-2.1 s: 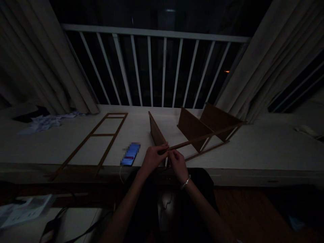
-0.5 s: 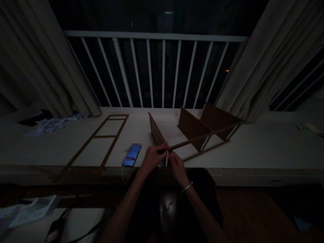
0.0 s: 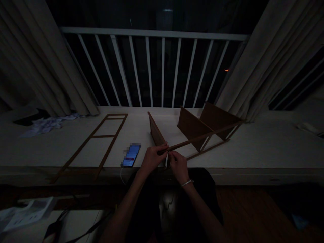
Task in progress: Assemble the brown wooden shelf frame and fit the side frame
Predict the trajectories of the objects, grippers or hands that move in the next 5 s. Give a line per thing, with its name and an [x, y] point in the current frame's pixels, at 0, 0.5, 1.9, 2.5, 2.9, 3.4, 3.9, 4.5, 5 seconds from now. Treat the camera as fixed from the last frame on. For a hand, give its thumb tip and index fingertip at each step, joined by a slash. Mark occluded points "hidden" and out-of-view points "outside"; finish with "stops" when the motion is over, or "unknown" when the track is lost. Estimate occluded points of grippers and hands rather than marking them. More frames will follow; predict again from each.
small metal hex key: [169, 153] [169, 154] [168, 153] [168, 152] [168, 153] [169, 163] hidden hidden hidden
right hand: [171, 154]/[167, 157] [171, 155]/[167, 154] [170, 154]/[168, 160] [171, 153]/[168, 159] [171, 152]/[167, 157] [173, 160]/[168, 165] [170, 174]/[166, 179] [169, 171]/[166, 176] [169, 172]/[166, 175]

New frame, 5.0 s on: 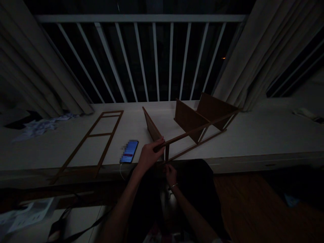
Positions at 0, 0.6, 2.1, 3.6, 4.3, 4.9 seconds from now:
left hand: [164, 148]/[165, 140] [157, 168]/[153, 160] [159, 166]/[160, 166] stops

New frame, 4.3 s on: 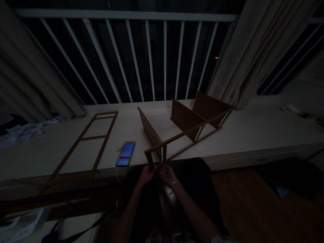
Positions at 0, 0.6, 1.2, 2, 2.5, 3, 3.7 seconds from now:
right hand: [163, 166]/[167, 169] [164, 166]/[165, 168] [164, 166]/[165, 168] [165, 164]/[166, 170] [165, 167]/[164, 168] [164, 167]/[162, 167] [172, 178]/[171, 177]

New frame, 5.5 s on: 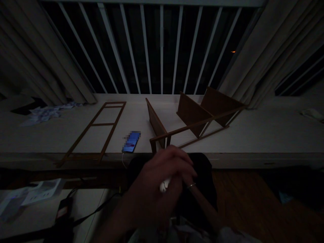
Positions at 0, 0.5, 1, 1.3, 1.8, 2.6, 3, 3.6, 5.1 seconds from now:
left hand: [174, 164]/[187, 164] [166, 141]/[167, 132] [166, 138]/[166, 133] [165, 138]/[166, 133] [165, 138]/[166, 133] [169, 135]/[166, 133] stops

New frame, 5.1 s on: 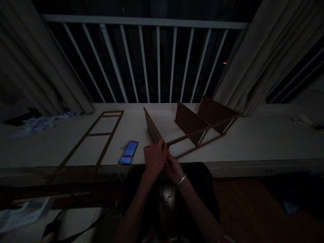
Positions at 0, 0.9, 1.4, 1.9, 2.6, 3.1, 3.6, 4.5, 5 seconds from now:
left hand: [167, 146]/[165, 144] [167, 146]/[164, 144] [167, 146]/[164, 145] [164, 147]/[164, 145] [163, 150]/[164, 145] [162, 150]/[164, 145] [162, 149]/[164, 145] [159, 151]/[164, 144] [158, 152]/[163, 144]
right hand: [168, 150]/[165, 158] [167, 150]/[165, 159] [168, 150]/[167, 155] [169, 149]/[171, 150] [170, 150]/[170, 147] [169, 151]/[168, 151] [168, 150]/[169, 151] [168, 149]/[174, 143] [168, 151]/[166, 140]

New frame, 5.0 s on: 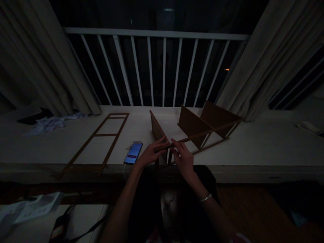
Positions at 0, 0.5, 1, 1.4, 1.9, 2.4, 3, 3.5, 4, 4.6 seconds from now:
left hand: [166, 151]/[170, 143] [165, 151]/[168, 141] [165, 151]/[168, 139] [162, 148]/[168, 140] [172, 139]/[169, 141] [182, 138]/[173, 139] [182, 141]/[172, 143] [181, 139]/[173, 143] [180, 137]/[173, 140] [177, 138]/[174, 140]
right hand: [175, 150]/[173, 140] [173, 152]/[169, 143] [171, 151]/[168, 149] [171, 150]/[169, 148] [170, 151]/[171, 148] [170, 150]/[172, 151] [169, 150]/[166, 151] [170, 152]/[168, 155] [173, 152]/[172, 154] [179, 146]/[181, 142]

